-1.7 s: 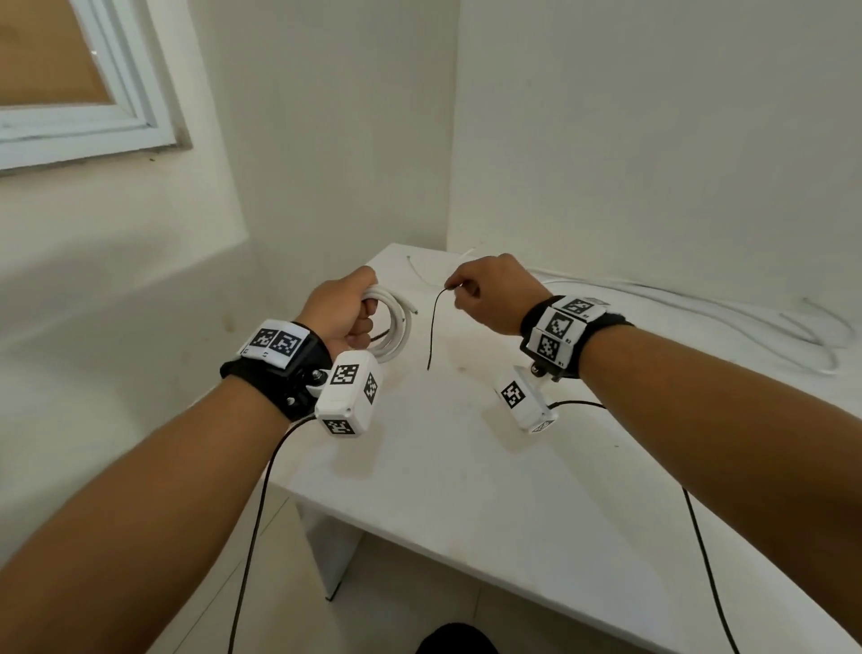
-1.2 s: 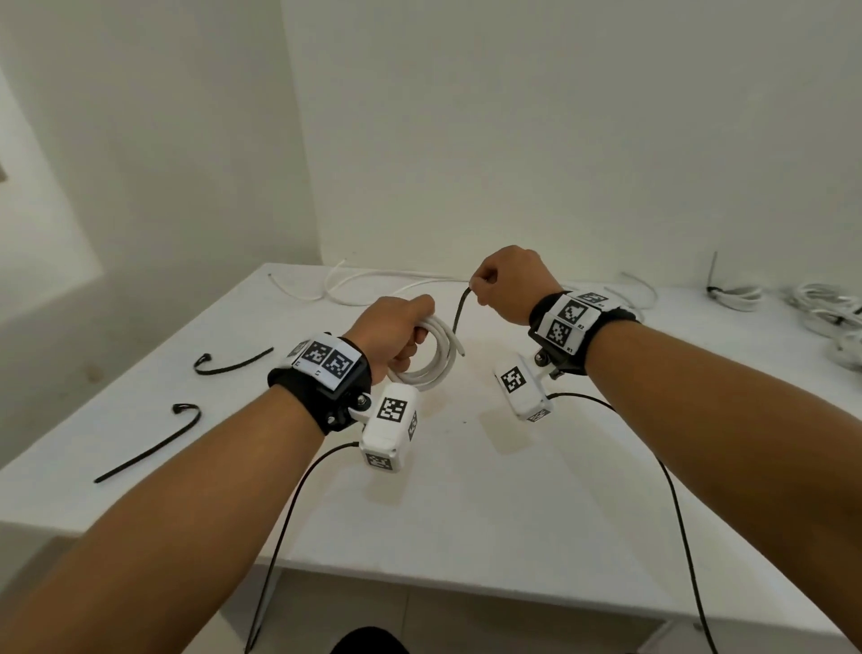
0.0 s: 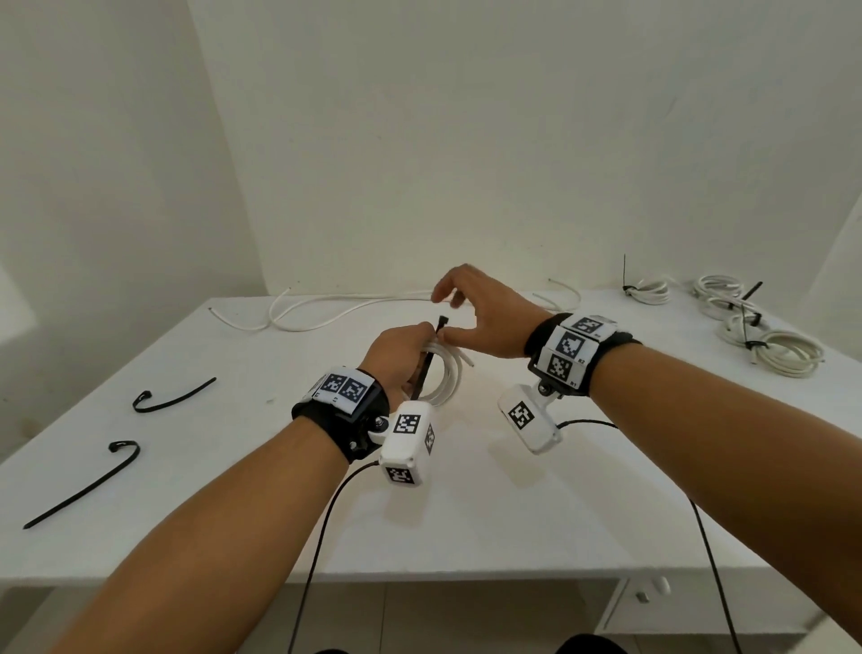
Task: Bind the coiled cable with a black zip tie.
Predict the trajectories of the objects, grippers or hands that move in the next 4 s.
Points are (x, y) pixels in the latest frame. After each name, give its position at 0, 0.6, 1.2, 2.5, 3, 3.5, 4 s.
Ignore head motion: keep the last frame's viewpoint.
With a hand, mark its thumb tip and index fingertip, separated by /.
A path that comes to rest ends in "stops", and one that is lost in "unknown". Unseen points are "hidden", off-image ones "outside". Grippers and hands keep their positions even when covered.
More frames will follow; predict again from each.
white cable: (439, 373) (444, 371) (450, 379) (432, 380) (447, 388) (450, 391) (456, 385)
black zip tie: (430, 355) (430, 329) (457, 320) (439, 341) (453, 351) (461, 339) (456, 318)
left hand: (429, 335)/(423, 350) (426, 335)/(418, 345) (444, 343)/(443, 352) (434, 337)/(437, 347) (446, 346)/(456, 355) (457, 337)/(455, 366) (449, 329)/(440, 350)
right hand: (437, 331)/(436, 302) (432, 343)/(437, 340) (451, 324)/(463, 330) (451, 330)/(447, 339) (453, 316)/(453, 328) (468, 290)/(470, 307) (450, 311)/(453, 330)

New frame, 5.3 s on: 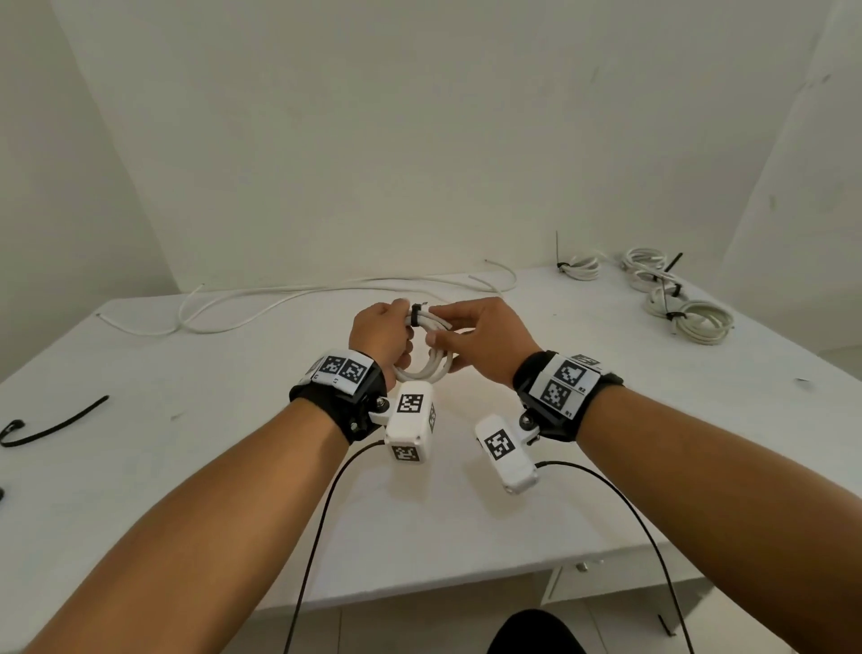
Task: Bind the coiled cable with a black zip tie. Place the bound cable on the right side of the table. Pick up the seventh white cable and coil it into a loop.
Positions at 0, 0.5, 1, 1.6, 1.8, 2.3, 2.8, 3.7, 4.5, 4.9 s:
white cable: (426, 347) (521, 300) (582, 277) (573, 288) (573, 288) (579, 291) stops
black zip tie: (416, 316) (529, 278) (597, 268) (589, 281) (591, 278) (600, 284) stops
white cable: (310, 291) (310, 291) (310, 291) (310, 291) (310, 291) (310, 291) (335, 300) (420, 252) (377, 253) (364, 303)
left hand: (402, 306)/(412, 320) (455, 315)/(438, 317) (452, 361)/(422, 323) (453, 362)/(422, 322) (455, 361)/(423, 322) (443, 333)/(424, 315) (456, 311)/(456, 311) (380, 231)/(380, 225) (298, 270)/(289, 323) (232, 204)/(246, 242)
right hand: (428, 337)/(428, 315) (535, 295)/(536, 287) (594, 267)/(598, 265) (593, 297)/(593, 288) (592, 299)/(597, 287) (502, 326)/(567, 329) (500, 333)/(566, 331) (448, 237)/(434, 247) (358, 256)/(369, 260) (327, 281)/(338, 294)

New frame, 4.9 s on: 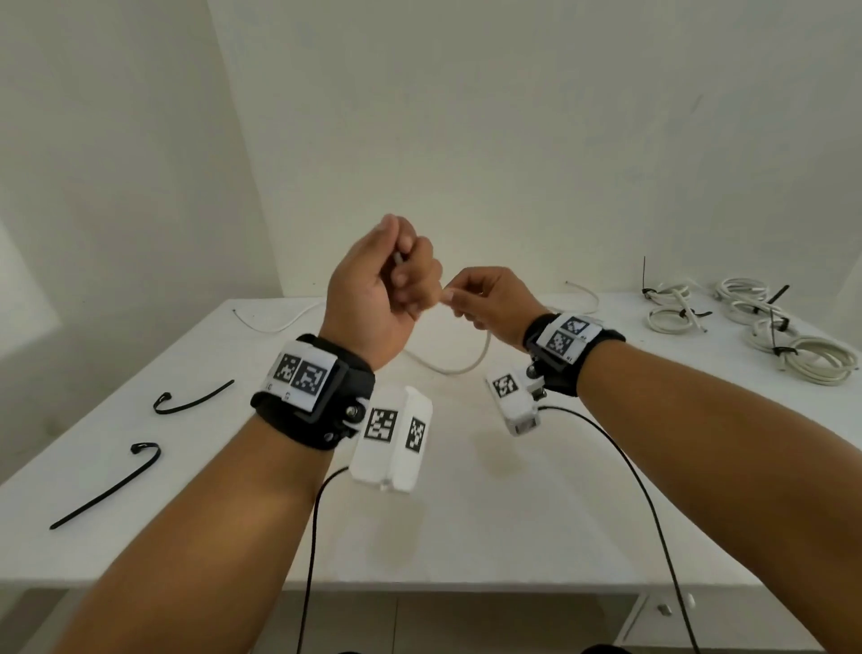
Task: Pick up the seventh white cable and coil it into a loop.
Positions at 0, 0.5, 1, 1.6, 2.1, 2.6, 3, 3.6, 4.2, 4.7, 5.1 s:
white cable: (442, 317) (420, 319) (431, 319) (447, 326) (438, 315) (426, 344) (441, 331) (452, 337) (463, 338) (458, 336) (439, 335)
left hand: (394, 221)/(405, 253) (415, 281)/(403, 310) (419, 309)/(403, 348) (430, 302)/(421, 339) (401, 249)/(411, 278) (399, 254)/(406, 286) (444, 295)/(435, 322) (448, 321)/(429, 358) (449, 345)/(423, 367) (450, 324)/(437, 356) (424, 278)/(435, 301)
right hand: (440, 292)/(448, 304) (424, 332)/(421, 340) (443, 311)/(450, 310) (451, 299)/(453, 312) (438, 307)/(430, 328) (437, 354)/(435, 358) (444, 345)/(449, 353) (452, 336)/(458, 334) (484, 321)/(481, 324) (476, 322)/(477, 334) (447, 349)/(454, 364)

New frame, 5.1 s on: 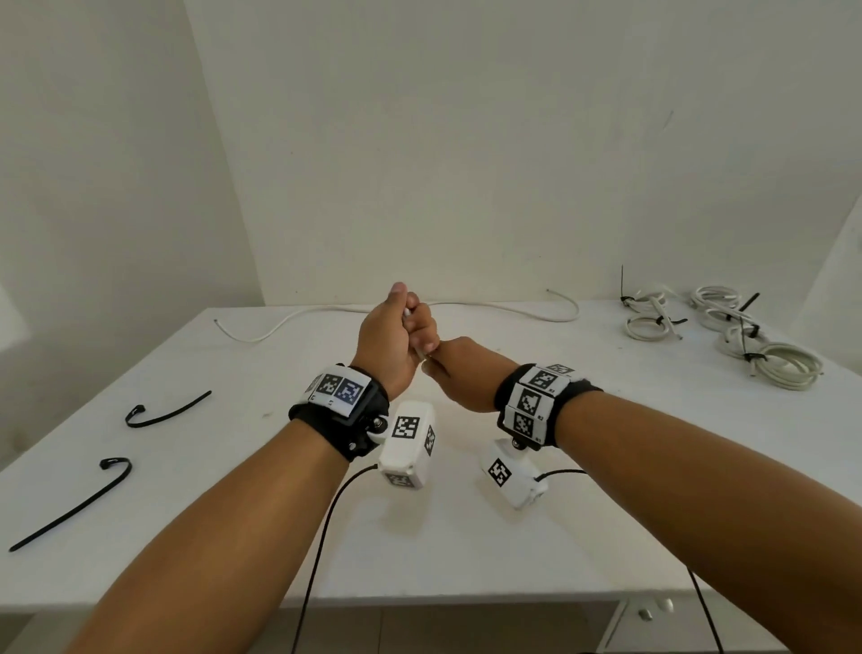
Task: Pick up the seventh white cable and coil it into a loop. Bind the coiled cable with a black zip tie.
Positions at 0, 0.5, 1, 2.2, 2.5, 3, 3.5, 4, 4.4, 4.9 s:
white cable: (419, 344) (416, 357) (437, 323) (387, 314) (385, 345) (341, 348) (276, 355) (108, 401) (84, 409) (236, 364)
black zip tie: (167, 415) (167, 415) (167, 415) (167, 415) (167, 415) (167, 415) (167, 415) (167, 415) (165, 424) (309, 342)
left hand: (403, 287)/(413, 310) (415, 338)/(408, 367) (430, 309)/(419, 351) (407, 307)/(400, 337) (392, 319)/(385, 363) (338, 288)/(330, 349) (251, 305)/(269, 331) (76, 370)/(84, 382) (53, 382)/(65, 389) (215, 334)/(221, 342)
right hand: (426, 358)/(433, 372) (434, 360)/(435, 374) (447, 306)/(448, 315) (399, 371)/(423, 383) (383, 356)/(392, 359) (347, 324)/(330, 318) (261, 309)/(270, 320) (185, 384)/(195, 384) (199, 399)/(201, 402) (319, 350)/(309, 334)

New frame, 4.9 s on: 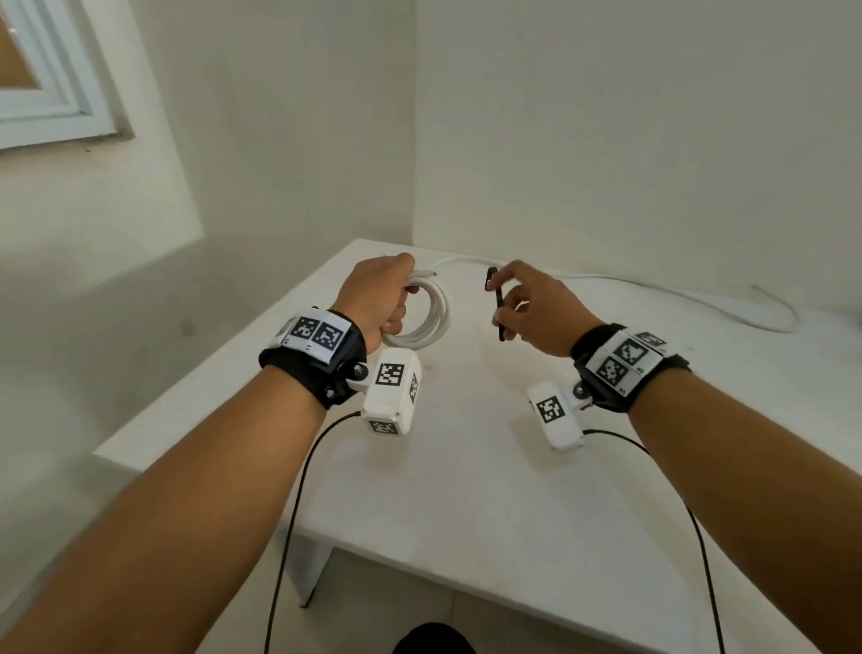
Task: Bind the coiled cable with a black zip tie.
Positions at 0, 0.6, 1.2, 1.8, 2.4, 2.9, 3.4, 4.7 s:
white cable: (420, 312) (647, 336) (653, 362) (655, 374) (637, 344) (630, 324) (632, 329) (641, 333)
black zip tie: (497, 302) (678, 300) (669, 343) (683, 340) (649, 310) (638, 301) (637, 299) (664, 309)
left hand: (403, 274)/(411, 285) (643, 293)/(648, 310) (658, 329)/(657, 341) (668, 341)/(668, 352) (636, 309)/(640, 322) (622, 299)/(631, 310) (608, 302)/(618, 313) (633, 295)/(635, 303)
right hand: (501, 312)/(492, 292) (673, 306)/(662, 308) (679, 340)/(671, 325) (677, 312)/(686, 306) (668, 297)/(676, 285) (637, 327)/(626, 335) (647, 311)/(670, 332) (681, 281)/(663, 292)

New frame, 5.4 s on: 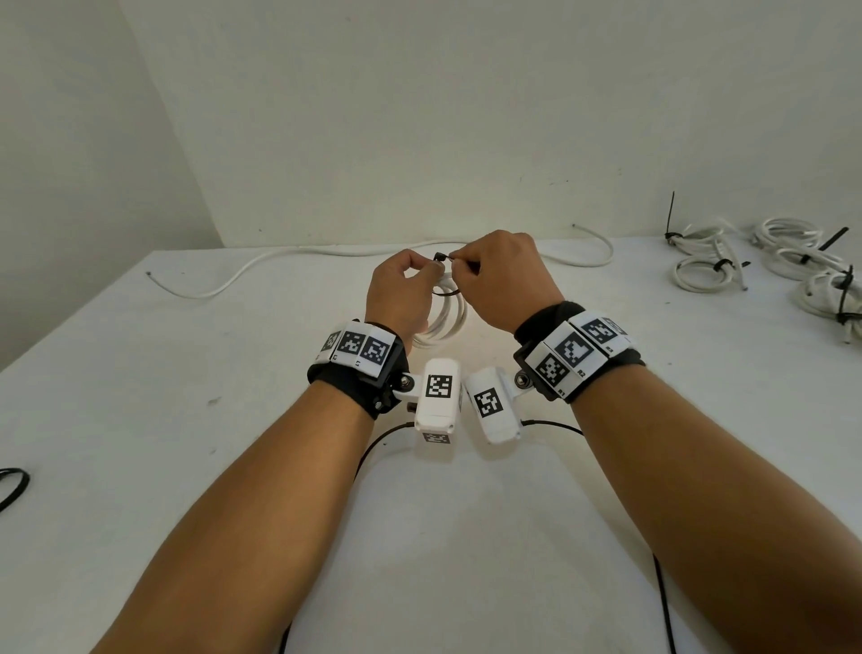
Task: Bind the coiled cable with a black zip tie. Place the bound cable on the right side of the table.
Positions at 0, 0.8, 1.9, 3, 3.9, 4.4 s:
white cable: (444, 310) (445, 306) (466, 326) (483, 318) (761, 255) (703, 269)
black zip tie: (444, 274) (457, 279) (485, 270) (479, 269) (782, 201) (708, 246)
left hand: (435, 268)/(436, 277) (453, 261)/(446, 278) (471, 277)/(473, 299) (480, 262)/(468, 282) (562, 369)/(537, 309) (560, 380)/(536, 316)
right hand: (470, 256)/(470, 282) (447, 256)/(464, 253) (499, 213)/(496, 231) (483, 241)/(477, 288) (761, 249)/(770, 254) (704, 296)/(730, 290)

